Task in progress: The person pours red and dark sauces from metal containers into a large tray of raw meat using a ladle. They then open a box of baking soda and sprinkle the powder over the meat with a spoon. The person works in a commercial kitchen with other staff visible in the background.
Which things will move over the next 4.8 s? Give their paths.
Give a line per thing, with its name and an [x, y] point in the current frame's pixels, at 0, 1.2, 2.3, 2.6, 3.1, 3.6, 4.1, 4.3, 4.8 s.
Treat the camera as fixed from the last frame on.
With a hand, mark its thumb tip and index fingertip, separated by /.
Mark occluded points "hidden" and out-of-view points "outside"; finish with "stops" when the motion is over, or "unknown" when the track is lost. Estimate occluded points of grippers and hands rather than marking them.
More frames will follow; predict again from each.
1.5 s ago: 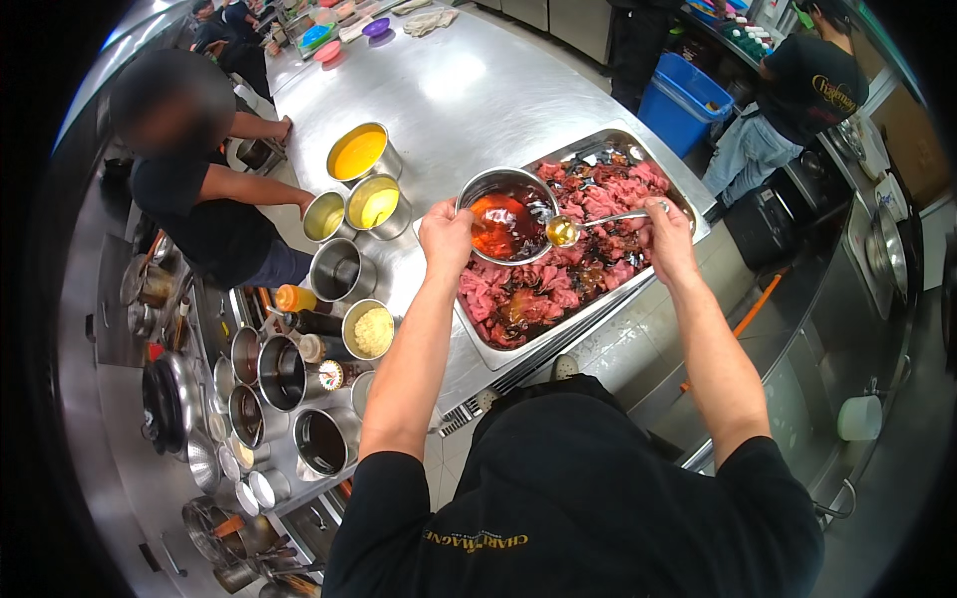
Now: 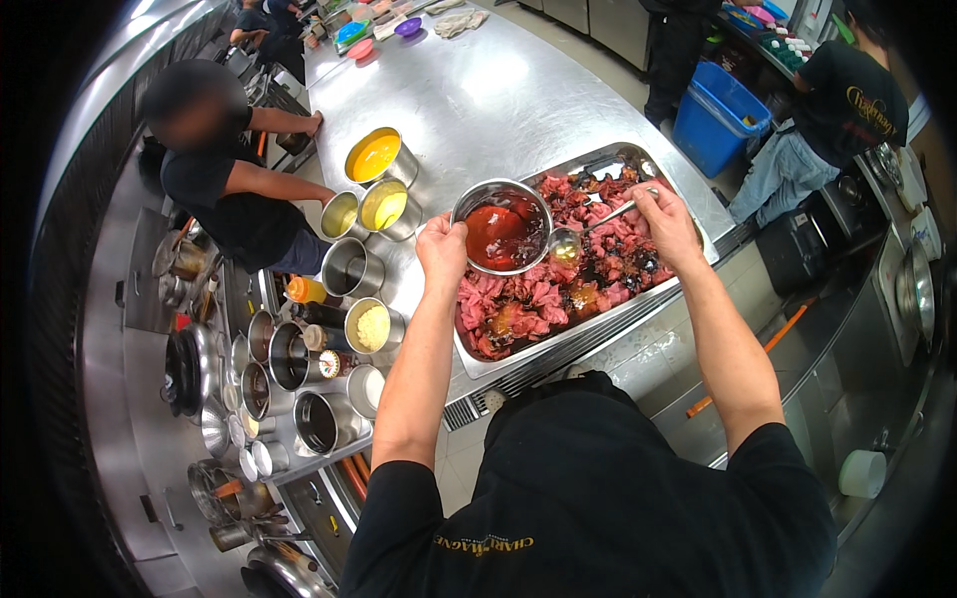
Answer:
steel container of red sauce: [501, 227] [531, 215] [567, 208] [571, 205] [566, 203] [562, 203] [577, 201] [588, 196] [596, 191]
small steel ladle: [595, 224] [599, 215] [663, 200] [633, 212] [641, 193] [650, 209] [648, 197] [658, 205] [709, 202]
left hand: [460, 226]/[458, 236] [488, 209]/[489, 214] [524, 195]/[519, 206] [530, 192]/[524, 204] [525, 190]/[518, 201] [522, 189]/[519, 199] [536, 185]/[531, 197] [547, 180]/[541, 190] [558, 174]/[553, 183]
right hand: [635, 191]/[624, 196] [644, 194]/[634, 198] [711, 190]/[698, 193] [670, 191]/[659, 196] [685, 182]/[673, 186] [693, 190]/[684, 195] [687, 189]/[675, 190] [701, 194]/[690, 197] [747, 202]/[737, 199]

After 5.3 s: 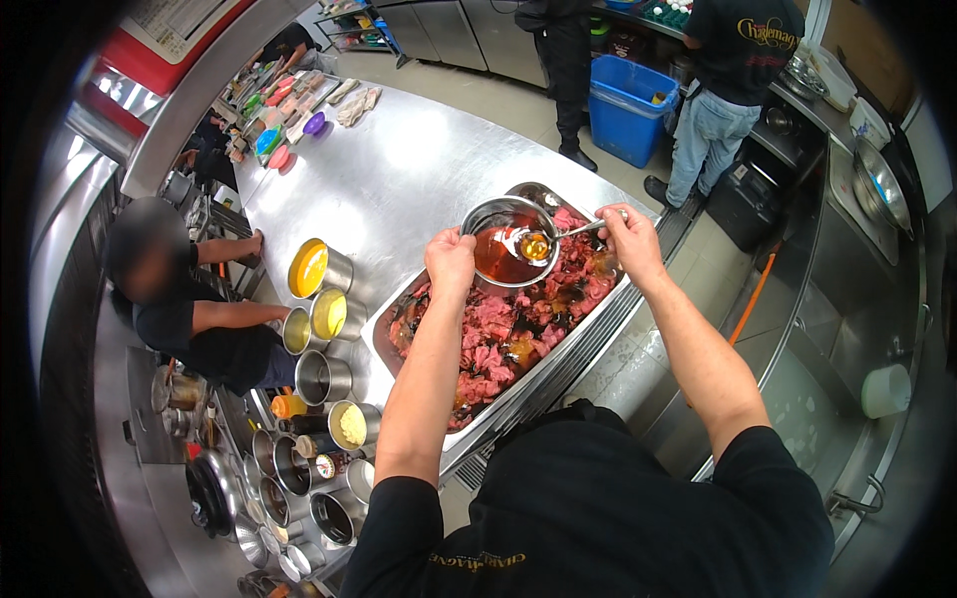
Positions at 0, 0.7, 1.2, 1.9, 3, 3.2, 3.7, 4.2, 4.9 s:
steel container of red sauce: [508, 242] [480, 250] [462, 255] [465, 249] [440, 270] [427, 283] [421, 285] [420, 290] [405, 301]
small steel ladle: [571, 233] [544, 209] [530, 210] [515, 228] [490, 238] [492, 219] [456, 261] [490, 215] [447, 267]
left hand: [468, 238]/[465, 246] [440, 245]/[437, 252] [422, 257]/[420, 267] [425, 250]/[425, 257] [402, 274]/[403, 280] [387, 290]/[388, 299] [381, 295]/[383, 302] [382, 298]/[384, 307] [367, 310]/[369, 316]
right hand: [607, 212]/[598, 215] [592, 198]/[580, 196] [574, 185]/[566, 189] [547, 202]/[540, 206] [522, 204]/[518, 211] [528, 188]/[522, 194] [477, 233]/[474, 233] [514, 195]/[510, 195] [475, 228]/[470, 235]

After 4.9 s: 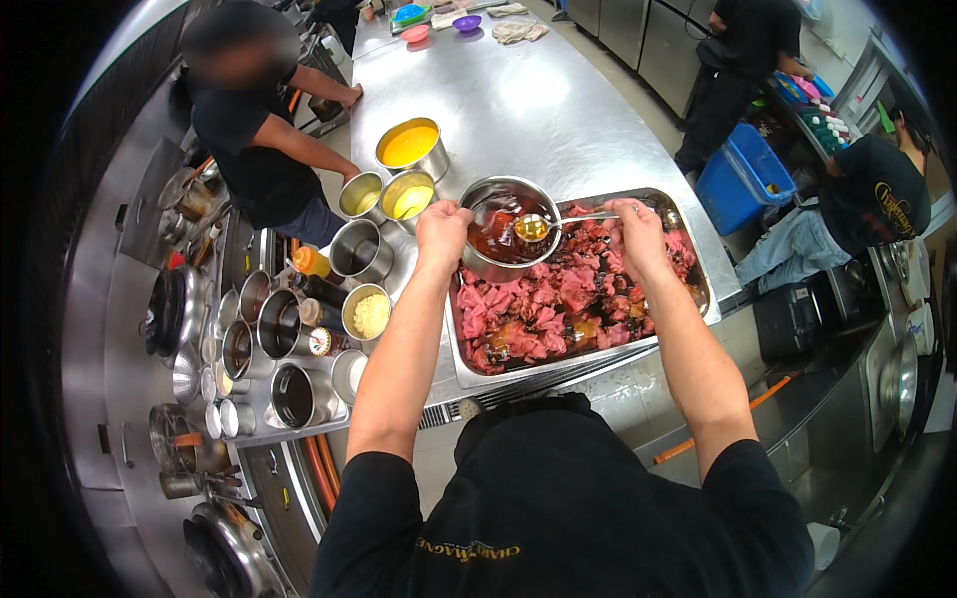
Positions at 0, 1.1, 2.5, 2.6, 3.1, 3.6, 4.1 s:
steel container of red sauce: [508, 226] [469, 242] [424, 251] [423, 251] [422, 252] [416, 258] [340, 291]
small steel ladle: [570, 220] [562, 215] [475, 243] [480, 241] [477, 221] [508, 223] [538, 217]
left hand: [466, 213]/[464, 220] [428, 233]/[427, 234] [382, 242]/[380, 248] [381, 244]/[379, 250] [380, 244]/[379, 248] [374, 255]/[375, 257] [298, 302]/[297, 307]
right hand: [617, 203]/[607, 205] [609, 203]/[601, 204] [515, 221]/[509, 223] [522, 219]/[515, 223] [519, 210]/[513, 205] [555, 206]/[547, 208] [588, 214]/[584, 206]

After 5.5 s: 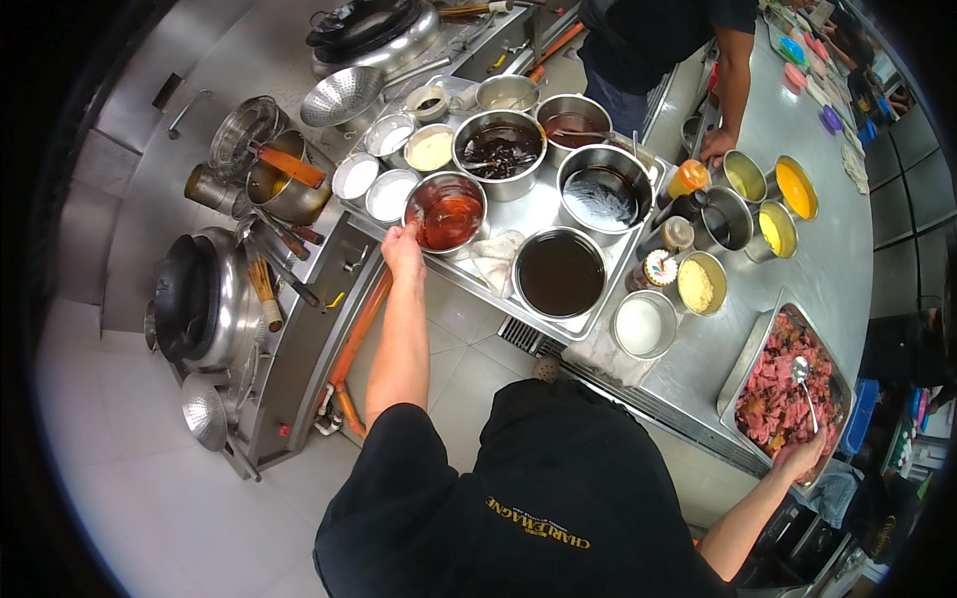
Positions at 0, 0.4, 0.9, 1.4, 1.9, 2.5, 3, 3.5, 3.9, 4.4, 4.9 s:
steel container of dark sauce: [559, 274] [559, 274] [558, 272] [547, 281] [628, 310] [795, 346] stops
small steel ladle: [808, 393] [808, 401] [807, 416] [799, 429] [810, 423] [836, 420] [813, 405] [813, 399] [824, 414] [810, 419] [812, 404]
left hand: [413, 222]/[411, 233] [510, 280]/[501, 290] [510, 280]/[512, 280] [493, 287]/[493, 283] [552, 295]/[551, 296] [765, 318]/[761, 322] [779, 317]/[777, 320] [785, 314]/[783, 314] [788, 318]/[780, 318] [791, 319]/[783, 318] [787, 313]/[788, 310]
right hand: [824, 428]/[823, 420] [824, 432]/[822, 422] [821, 450]/[818, 443] [808, 464]/[806, 452] [818, 458]/[814, 447] [846, 450]/[844, 436] [828, 432]/[824, 423] [827, 425]/[822, 417] [835, 442]/[831, 433] [830, 441]/[824, 433] [829, 430]/[822, 422]

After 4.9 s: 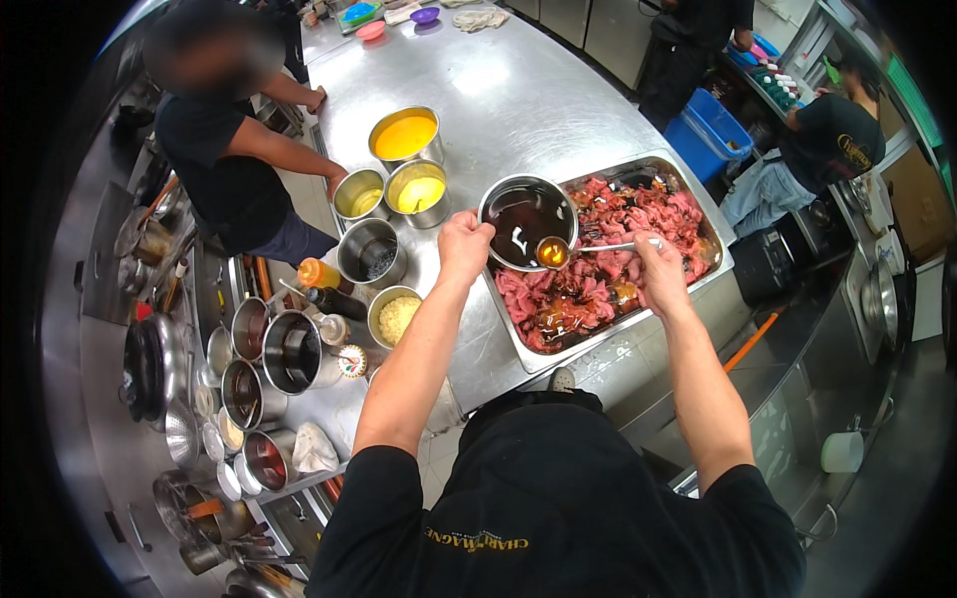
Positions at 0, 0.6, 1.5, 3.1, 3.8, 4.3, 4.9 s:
steel container of dark sauce: [528, 224] [557, 220] [571, 212] [619, 203] [643, 201] stops
small steel ladle: [591, 248] [623, 236] [651, 212] [678, 222] [708, 229] stops
left hand: [483, 228]/[484, 223] [517, 224]/[511, 232] [532, 215]/[526, 226] [582, 203]/[577, 213] [610, 197]/[605, 202] [600, 193]/[599, 197] [605, 190]/[604, 194]
right hand: [637, 236]/[624, 240] [668, 227]/[656, 231] [690, 205]/[676, 207] [713, 210]/[704, 213] [738, 216]/[728, 219] stops

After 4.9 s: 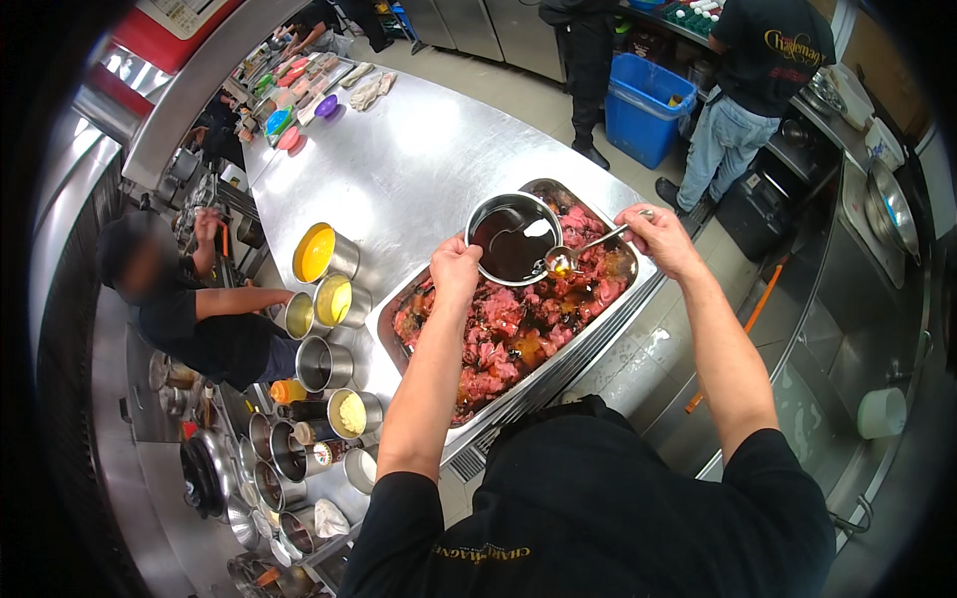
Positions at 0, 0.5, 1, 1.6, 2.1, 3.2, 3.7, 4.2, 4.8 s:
steel container of dark sauce: [513, 239] [530, 224] [530, 223] [531, 222] [524, 223] [500, 231] [483, 241] stops
small steel ladle: [592, 244] [593, 220] [600, 205] [618, 203] [620, 219] [558, 214] [553, 184] [564, 193] [540, 217]
left hand: [475, 249]/[470, 256] [492, 231]/[485, 239] [491, 227]/[485, 235] [491, 225]/[486, 237] [485, 228]/[480, 238] [464, 232]/[457, 241] [446, 245]/[440, 255] stops
right hand: [627, 213]/[618, 221] [631, 196]/[622, 202] [636, 194]/[626, 196] [658, 191]/[646, 193] [654, 194]/[645, 201] [589, 191]/[582, 197] [588, 176]/[579, 176] [599, 177]/[592, 182] [575, 193]/[567, 198]

